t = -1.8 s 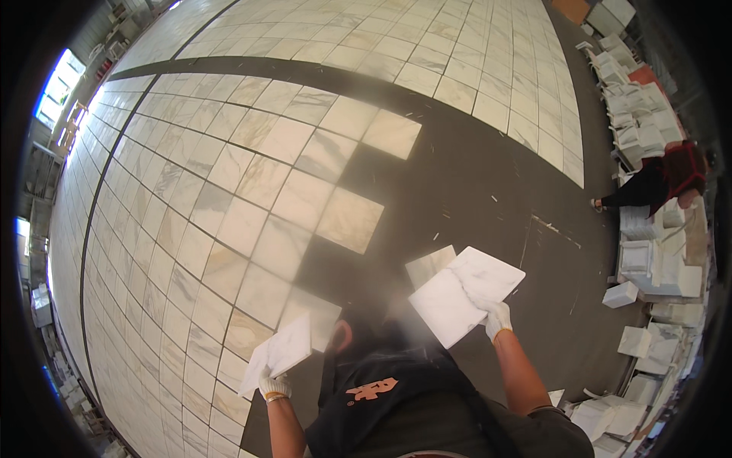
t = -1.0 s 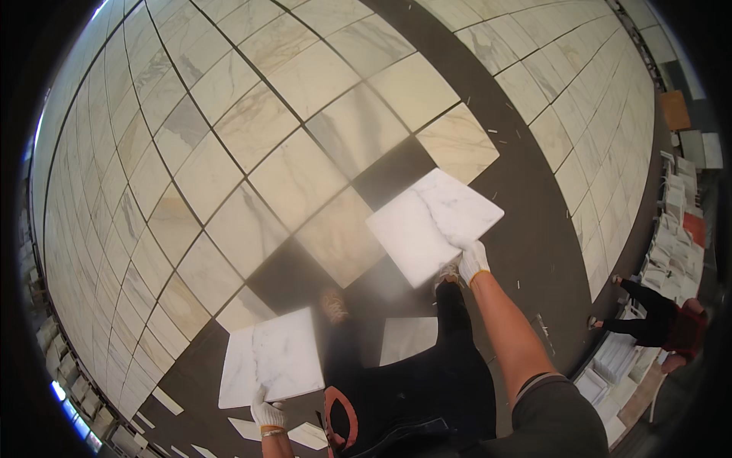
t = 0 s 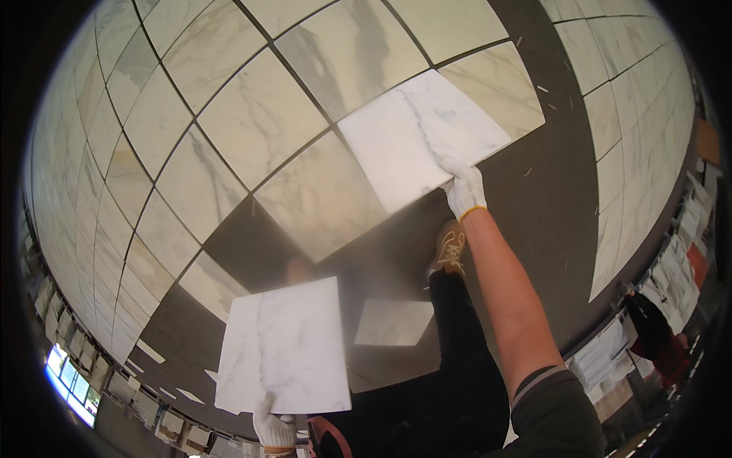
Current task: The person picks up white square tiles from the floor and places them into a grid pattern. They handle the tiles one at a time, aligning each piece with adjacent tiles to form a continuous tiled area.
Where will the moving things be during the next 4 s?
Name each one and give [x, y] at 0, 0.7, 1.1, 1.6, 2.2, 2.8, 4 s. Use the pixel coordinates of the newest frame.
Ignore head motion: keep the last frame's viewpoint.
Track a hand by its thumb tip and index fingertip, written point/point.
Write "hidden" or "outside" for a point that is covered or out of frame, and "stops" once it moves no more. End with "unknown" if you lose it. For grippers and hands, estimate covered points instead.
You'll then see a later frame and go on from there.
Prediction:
white marble tile with a long dark vein: [423, 139] [413, 144] [407, 142] [404, 148] stops
white marble tile with faint grey veins: [284, 347] [299, 337] [309, 334] [306, 347] [308, 398] [289, 445] [217, 449]
left hand: [265, 392]/[271, 384] [274, 381]/[282, 372] [281, 378]/[290, 371] [300, 393]/[302, 386] [319, 431]/[322, 428] [308, 457]/[314, 451] outside/[242, 454]
right hand: [443, 160]/[439, 154] [437, 187]/[437, 178] [434, 177]/[431, 183] [420, 210]/[421, 212] [379, 422]/[367, 405] outside/[323, 454] outside/[222, 457]

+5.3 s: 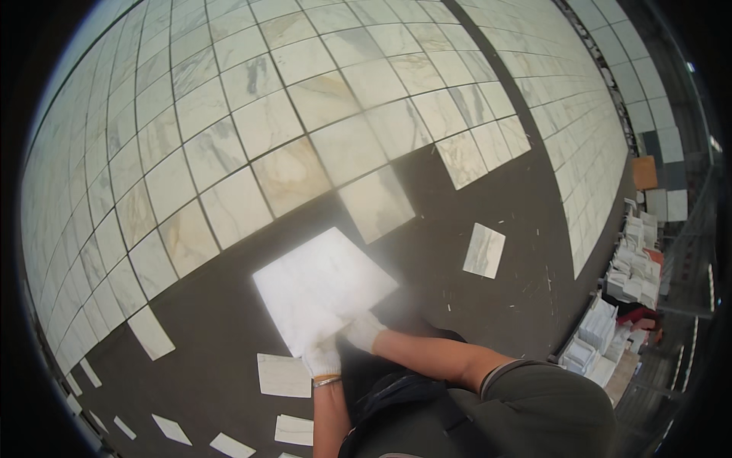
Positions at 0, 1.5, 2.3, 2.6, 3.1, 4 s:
white marble tile with faint grey veins: [324, 286] [321, 235] [320, 234] [319, 234] [320, 234] [275, 267]
left hand: [315, 330]/[309, 319] [337, 304]/[339, 303] [332, 300]/[334, 300] [331, 299]/[333, 299] [329, 297]/[333, 298] [276, 357]/[276, 345]
right hand: [335, 321]/[327, 311] [336, 259]/[334, 253] [334, 259]/[334, 261] [335, 260]/[335, 262] [335, 258]/[338, 263] [397, 272]/[405, 277]

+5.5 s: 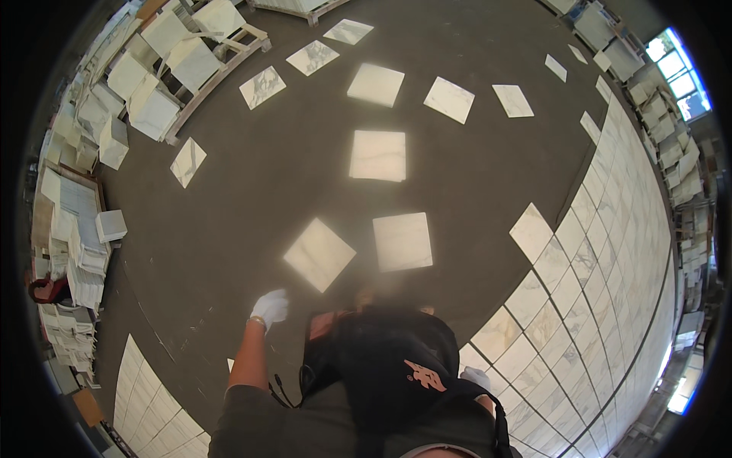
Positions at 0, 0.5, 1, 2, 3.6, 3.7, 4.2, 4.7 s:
plain white marble tile: [375, 85] [375, 85] [375, 85] [375, 85] [374, 89] [375, 89] [374, 84] [403, 53]
left hand: [282, 301]/[282, 292] [358, 277]/[356, 276] [399, 248]/[400, 250] [461, 175]/[453, 177] [388, 99]/[387, 111] [387, 97]/[388, 110] [384, 94]/[392, 97] [424, 52]/[427, 57]
right hand: [466, 371]/[466, 373] [543, 299]/[540, 300] [555, 150]/[552, 150] [472, 32]/[469, 34] [400, 76]/[399, 79] [402, 75]/[400, 79] [389, 66]/[392, 72] [403, 26]/[403, 34]

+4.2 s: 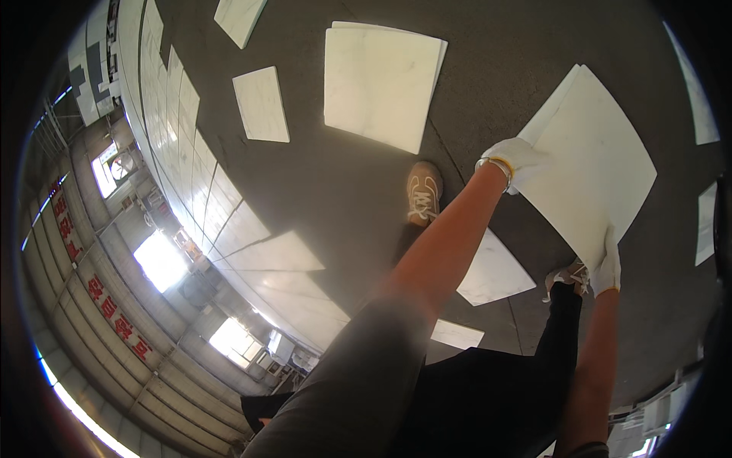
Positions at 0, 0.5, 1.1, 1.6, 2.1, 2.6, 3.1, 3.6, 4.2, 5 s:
plain white marble tile: [586, 163] [481, 383] [215, 357] [232, 357] [247, 324] [228, 282] [237, 269] [247, 297] [268, 324] [271, 316]
left hand: [540, 168]/[525, 180] [399, 418]/[433, 390] [204, 390]/[211, 374] [258, 364]/[255, 360] [262, 331]/[266, 326] [244, 295]/[249, 289] [247, 284]/[253, 282] [262, 309]/[265, 298] [286, 340]/[290, 329] [292, 333]/[294, 325]
right hand: [612, 231]/[600, 222] [573, 436]/[584, 395] outside/[316, 427] unknown

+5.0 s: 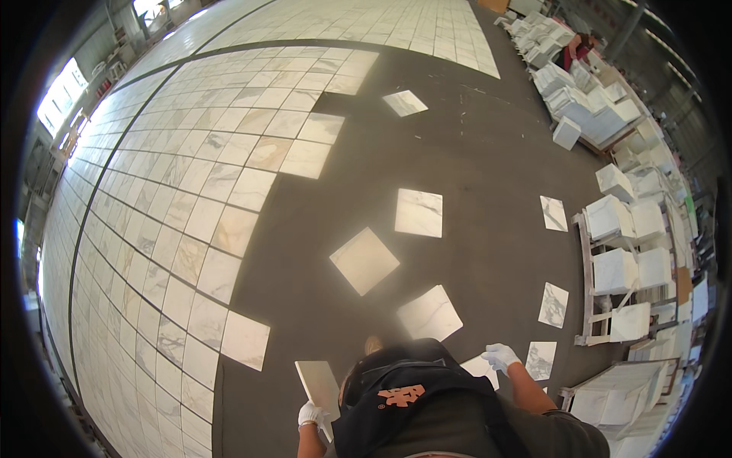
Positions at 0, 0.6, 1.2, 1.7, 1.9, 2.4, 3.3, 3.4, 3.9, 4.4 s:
plain white marble tile: [319, 389] [314, 379] [306, 327] [294, 244] [303, 230] [274, 241] [294, 288] [307, 289] [359, 291] [420, 309]
left hand: [327, 409]/[319, 404] [322, 402]/[314, 399] [300, 340]/[298, 338] [280, 254]/[274, 249] [290, 238]/[286, 233] [268, 242]/[266, 244] [279, 296]/[276, 290] [289, 300]/[287, 292] [346, 297]/[342, 286] [414, 316]/[408, 308]
right hand: [483, 355]/[488, 359] [476, 349]/[480, 352] [495, 287]/[495, 287] [490, 286]/[488, 289] [473, 335]/[475, 336] [402, 375]/[408, 376] [473, 394]/[475, 395] [470, 406]/[477, 405] [436, 443]/[443, 443] [484, 402]/[488, 397]

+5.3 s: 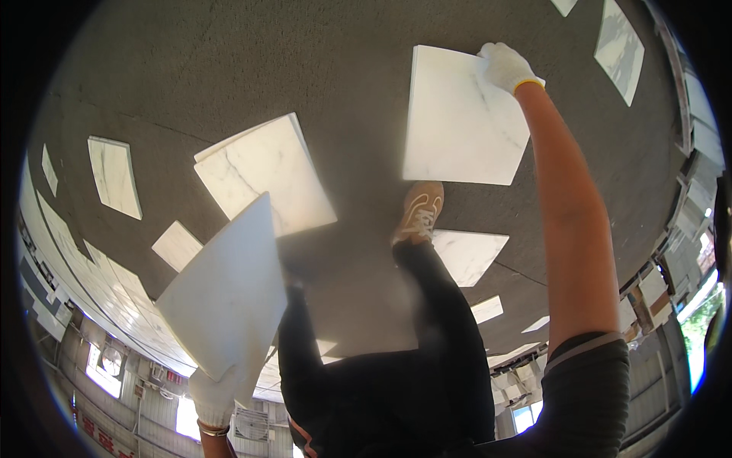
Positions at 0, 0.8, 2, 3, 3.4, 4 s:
plain white marble tile: [225, 298] [202, 371] [188, 400] [95, 355] [84, 328] [82, 312]
white marble tile with a short dark streak: [467, 118] [521, 264] hidden hidden hidden [60, 255]
left hand: [233, 366]/[229, 360] [220, 406]/[215, 395] [203, 419]/[205, 411] [94, 365]/[100, 359] [84, 341]/[90, 337] [73, 324]/[79, 323]
right hand: [489, 63]/[485, 55] [540, 320]/[549, 306] unknown

